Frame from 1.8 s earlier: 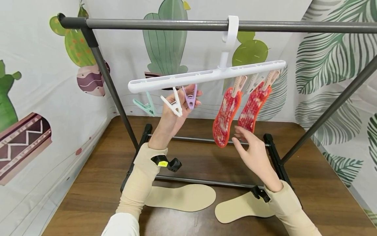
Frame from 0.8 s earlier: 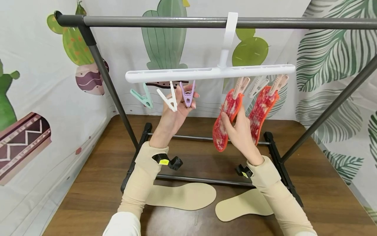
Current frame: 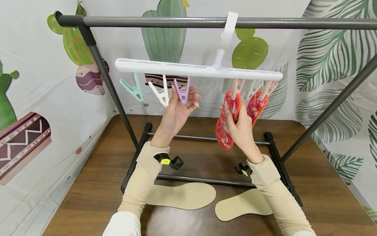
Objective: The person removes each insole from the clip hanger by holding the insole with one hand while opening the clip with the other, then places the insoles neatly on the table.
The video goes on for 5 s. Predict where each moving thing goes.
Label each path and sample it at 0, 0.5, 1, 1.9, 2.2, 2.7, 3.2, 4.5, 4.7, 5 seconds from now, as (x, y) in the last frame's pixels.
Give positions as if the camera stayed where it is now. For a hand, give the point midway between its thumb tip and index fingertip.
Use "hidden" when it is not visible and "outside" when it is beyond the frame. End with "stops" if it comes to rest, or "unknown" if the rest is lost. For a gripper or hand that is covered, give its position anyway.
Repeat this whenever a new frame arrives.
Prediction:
red patterned insole: (227, 120) (229, 122) (227, 123) (219, 124) (219, 124) (218, 125) (222, 131) (263, 145) (271, 145) (277, 145)
left hand: (186, 88) (196, 93) (210, 93) (231, 83) (233, 82) (233, 82) (233, 81) (238, 85) stops
right hand: (232, 104) (233, 105) (230, 109) (220, 120) (220, 121) (220, 123) (224, 128) (262, 141) (271, 142) (279, 142)

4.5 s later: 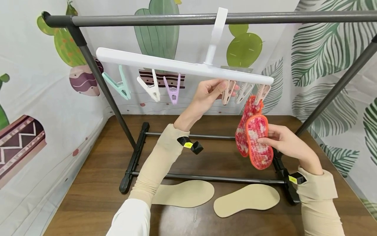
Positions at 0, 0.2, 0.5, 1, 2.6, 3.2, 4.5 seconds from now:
red patterned insole: (259, 142) (268, 141) (276, 143) (285, 140) hidden (300, 156) (297, 160)
white clip hanger: (196, 68) (197, 69) (196, 68) (198, 68) (206, 67) stops
right hand: (258, 137) (267, 138) (275, 137) (295, 140) unknown

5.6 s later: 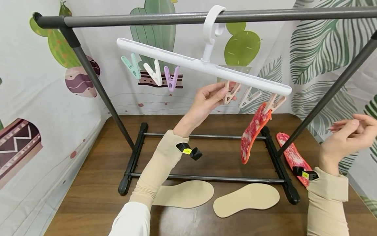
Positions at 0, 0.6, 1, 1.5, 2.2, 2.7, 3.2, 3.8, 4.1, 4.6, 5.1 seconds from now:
red patterned insole: (255, 132) (255, 132) (255, 132) (253, 134) (247, 139) (248, 140) (248, 138) (250, 137) (252, 141) (267, 146) (279, 145)
left hand: (231, 87) (233, 88) (238, 92) (244, 103) (263, 104) (269, 107) (270, 101) (270, 96) (271, 98) (276, 98) (277, 100)
right hand: (361, 116) (311, 112) (264, 119) (246, 125) (240, 130) (240, 132) (243, 129) (244, 132) (247, 137) (261, 146) (278, 146)

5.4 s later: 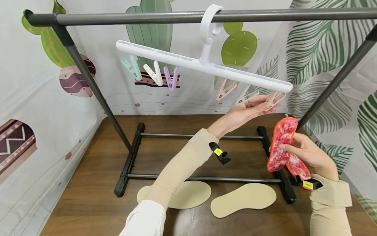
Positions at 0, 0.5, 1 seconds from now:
red patterned insole: (282, 144) (292, 145) hidden
right hand: (281, 146) (290, 147) unknown

